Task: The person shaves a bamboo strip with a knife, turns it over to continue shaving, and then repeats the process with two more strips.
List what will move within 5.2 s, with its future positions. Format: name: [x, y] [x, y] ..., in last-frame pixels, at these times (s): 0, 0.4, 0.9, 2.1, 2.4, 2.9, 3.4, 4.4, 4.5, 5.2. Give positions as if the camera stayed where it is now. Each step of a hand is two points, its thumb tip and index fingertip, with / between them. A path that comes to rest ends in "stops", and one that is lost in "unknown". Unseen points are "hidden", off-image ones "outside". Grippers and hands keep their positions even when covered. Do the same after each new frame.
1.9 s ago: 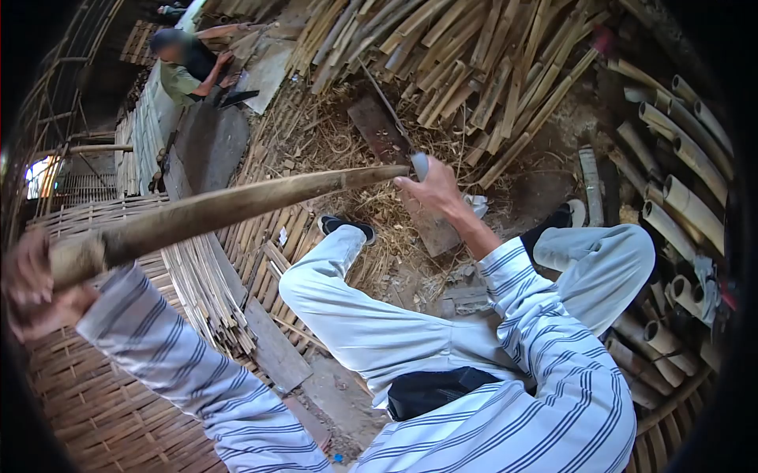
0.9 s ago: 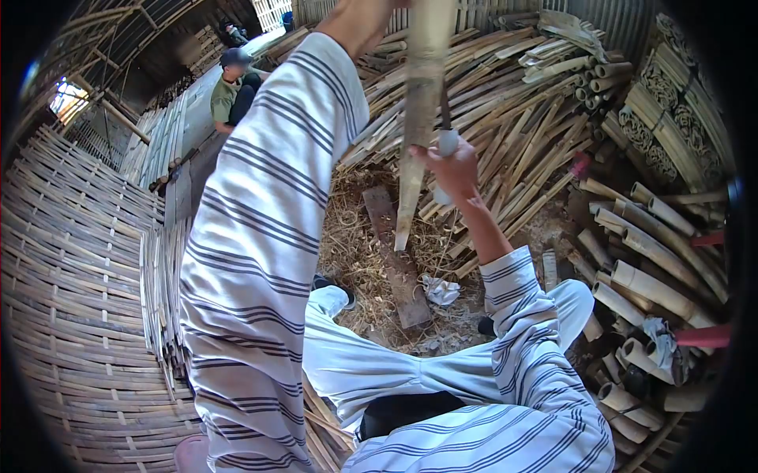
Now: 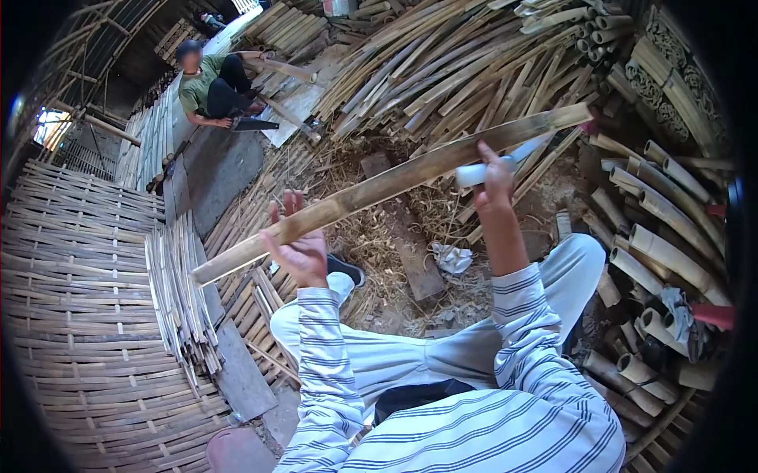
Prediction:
wide flat bamboo strip: [397, 181] [298, 237] [290, 223] [316, 203] [320, 203] [319, 198] [300, 203] [302, 200] [305, 198] [299, 194]
long knife with pale handle: [509, 160] [427, 219] [447, 240] [362, 222] [405, 225] [411, 234] [398, 234] [403, 237] [396, 236] [393, 227]
left hand: [258, 233]/[279, 207] [181, 266]/[200, 268] [223, 213]/[244, 222] [252, 188]/[260, 203] [260, 193]/[264, 205] [260, 183]/[262, 196] [240, 181]/[251, 194] [248, 181]/[257, 197] [251, 178]/[259, 196] [255, 172]/[265, 189]
right hand: [482, 144]/[484, 147] [409, 208]/[404, 217] [432, 257]/[435, 263] [389, 241]/[397, 256] [409, 235]/[412, 250] [420, 245]/[422, 258] [402, 250]/[406, 261] [409, 252]/[416, 272] [397, 260]/[407, 266] [399, 248]/[403, 262]

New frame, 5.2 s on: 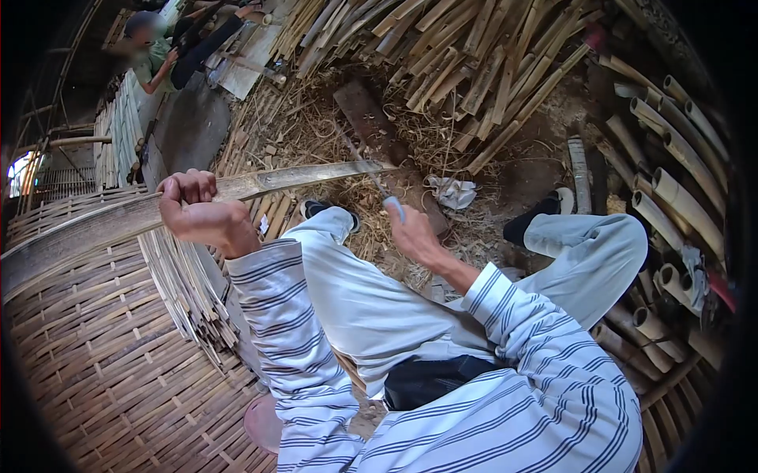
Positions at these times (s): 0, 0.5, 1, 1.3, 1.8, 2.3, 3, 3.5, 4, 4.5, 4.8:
wide flat bamboo strip: [231, 189] [231, 193] [235, 183] [234, 178] [218, 165] [248, 173] [289, 155] [256, 163] [257, 169] [269, 175] [284, 162]
long knife with pale handle: [375, 180] [395, 191] [417, 192] [384, 196] [355, 178] [356, 168] [402, 200] [417, 134] [392, 184] [387, 177] [389, 176]
left hand: [167, 182]/[185, 200] [168, 190]/[181, 208] [169, 182]/[183, 199] [165, 176]/[182, 192] [175, 152]/[188, 144] [184, 157]/[204, 182] [227, 136]/[236, 144] [175, 158]/[195, 178] [190, 164]/[209, 188] [177, 183]/[209, 196] [209, 158]/[228, 183]
right hand: [386, 207]/[394, 219] [407, 212]/[417, 220] [425, 211]/[432, 222] [401, 219]/[411, 224] [376, 206]/[386, 220] [379, 201]/[387, 217] [412, 209]/[414, 220] [426, 160]/[427, 186] [404, 200]/[408, 216] [397, 197]/[401, 209] [403, 198]/[407, 210]

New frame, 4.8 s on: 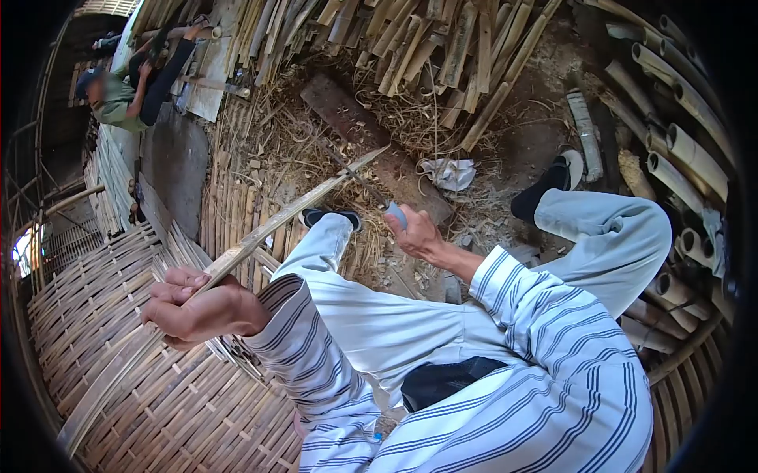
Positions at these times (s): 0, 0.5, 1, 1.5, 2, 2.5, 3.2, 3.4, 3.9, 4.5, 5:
wide flat bamboo strip: [231, 260] [218, 255] [228, 265] [230, 281] [228, 282] [238, 280] [238, 294] [237, 290] [238, 276] [230, 246] [221, 237]
long knife with pale handle: [370, 189] [407, 172] [349, 186] [297, 216] [334, 201] [269, 234] [291, 225] [260, 257] [331, 202] [346, 185] [390, 160]
left hand: [157, 292]/[185, 309] [141, 287]/[172, 296] [169, 308]/[175, 316] [178, 320]/[186, 328] [172, 314]/[182, 323] [179, 318]/[187, 326] [186, 324]/[193, 332] [183, 319]/[194, 328] [177, 317]/[188, 328] [152, 290]/[166, 297] [147, 277]/[159, 289]
right hand: [389, 213]/[398, 220] [420, 198]/[428, 211] [376, 210]/[387, 212] [346, 244]/[358, 236] [360, 236]/[376, 241] [324, 272]/[350, 256] [330, 272]/[357, 264] [317, 302]/[343, 284] [356, 232]/[372, 238] [371, 213]/[380, 216] [398, 175]/[407, 187]

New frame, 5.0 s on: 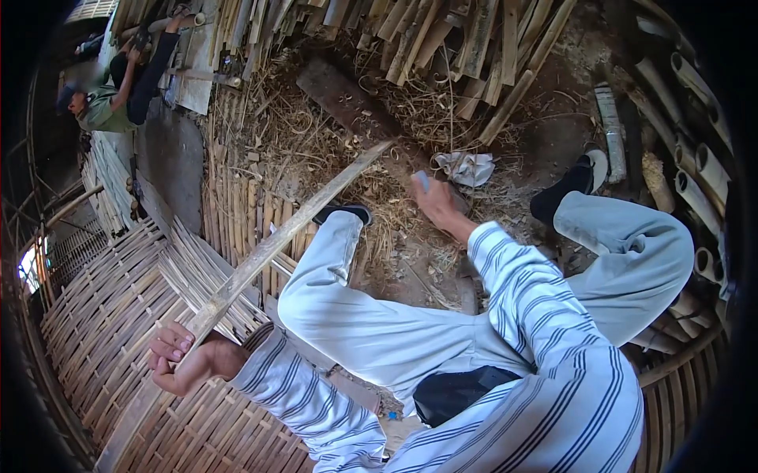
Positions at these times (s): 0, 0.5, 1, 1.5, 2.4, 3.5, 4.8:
wide flat bamboo strip: [225, 296] [228, 318] [259, 385] [256, 380] [258, 355] [250, 333] [253, 333]
long knife with pale handle: [403, 160] [396, 156] [377, 169] [345, 213] [375, 209] [386, 176] [423, 179]
left hand: [159, 356]/[174, 366] [176, 378]/[181, 375] [216, 442]/[217, 425] [195, 440]/[230, 430] [191, 432]/[222, 429] [176, 406]/[206, 409] [177, 404]/[206, 406]
right hand: [412, 179]/[423, 188] [415, 181]/[428, 185] [401, 202]/[410, 209] [389, 249]/[398, 239] [403, 244]/[417, 249] [401, 207]/[413, 207] [440, 200]/[450, 201]

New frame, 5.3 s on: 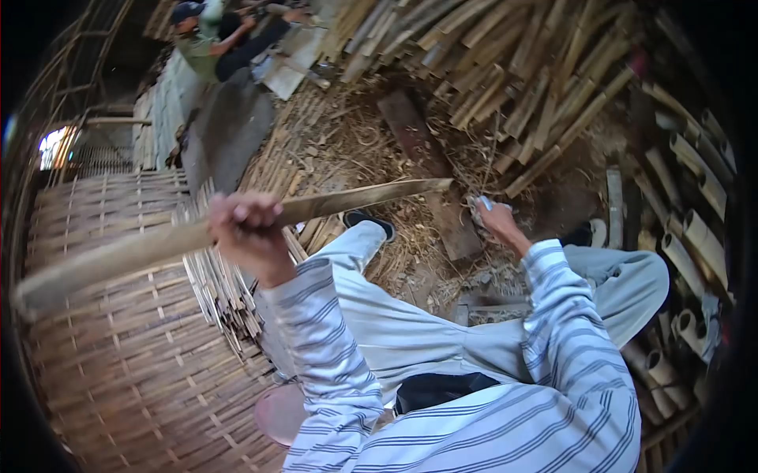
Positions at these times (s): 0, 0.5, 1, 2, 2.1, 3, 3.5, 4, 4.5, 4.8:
wide flat bamboo strip: [255, 219] [232, 208] [249, 209] [232, 161] [231, 160] [144, 239] [198, 331] [320, 349] [338, 359] [345, 367]
long knife with pale handle: [468, 187] [463, 200] [443, 203] [470, 207] [477, 208] [583, 201] [557, 208] [552, 212] [520, 208] [526, 208]
left hand: [208, 205]/[238, 216] [221, 199]/[245, 211] [246, 197]/[261, 209] [248, 167]/[261, 158] [254, 166]/[266, 157] [91, 271]/[67, 270] [179, 326]/[160, 320] [311, 345]/[290, 347] [354, 364]/[343, 372] [402, 372]/[383, 386]
right hand: [477, 200]/[485, 221] [475, 239]/[478, 265] [456, 234]/[460, 254] [476, 228]/[477, 246] [480, 229]/[483, 247] [587, 213]/[580, 230] [563, 211]/[558, 229] [558, 217]/[557, 236] [528, 215]/[532, 230] [534, 212]/[537, 225]

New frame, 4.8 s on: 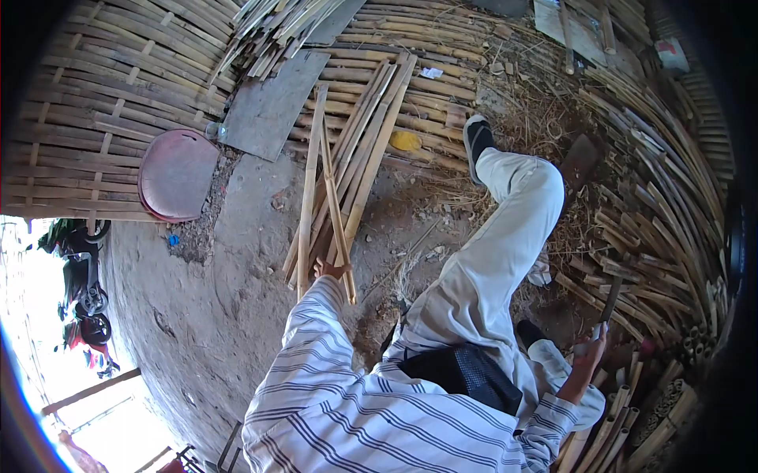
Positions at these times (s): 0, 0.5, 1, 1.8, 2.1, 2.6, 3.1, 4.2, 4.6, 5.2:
wide flat bamboo strip: [308, 201] [308, 201] [340, 177] hidden hidden hidden hidden hidden hidden hidden
long knife with pale handle: [605, 316] [603, 313] [602, 309] [624, 323] [649, 344] [655, 371] [647, 394] [626, 402] stops
left hand: [352, 269]/[315, 257] [347, 257]/[330, 253] [329, 256]/[331, 260] [301, 243]/[288, 234] [299, 225]/[285, 212] unknown
right hand: [606, 323]/[596, 327] [603, 319]/[593, 325] [603, 313]/[594, 319] [619, 328]/[609, 334] [641, 347]/[631, 352] [653, 359]/[646, 363] [651, 390]/[645, 394] [633, 402]/[630, 402] stops

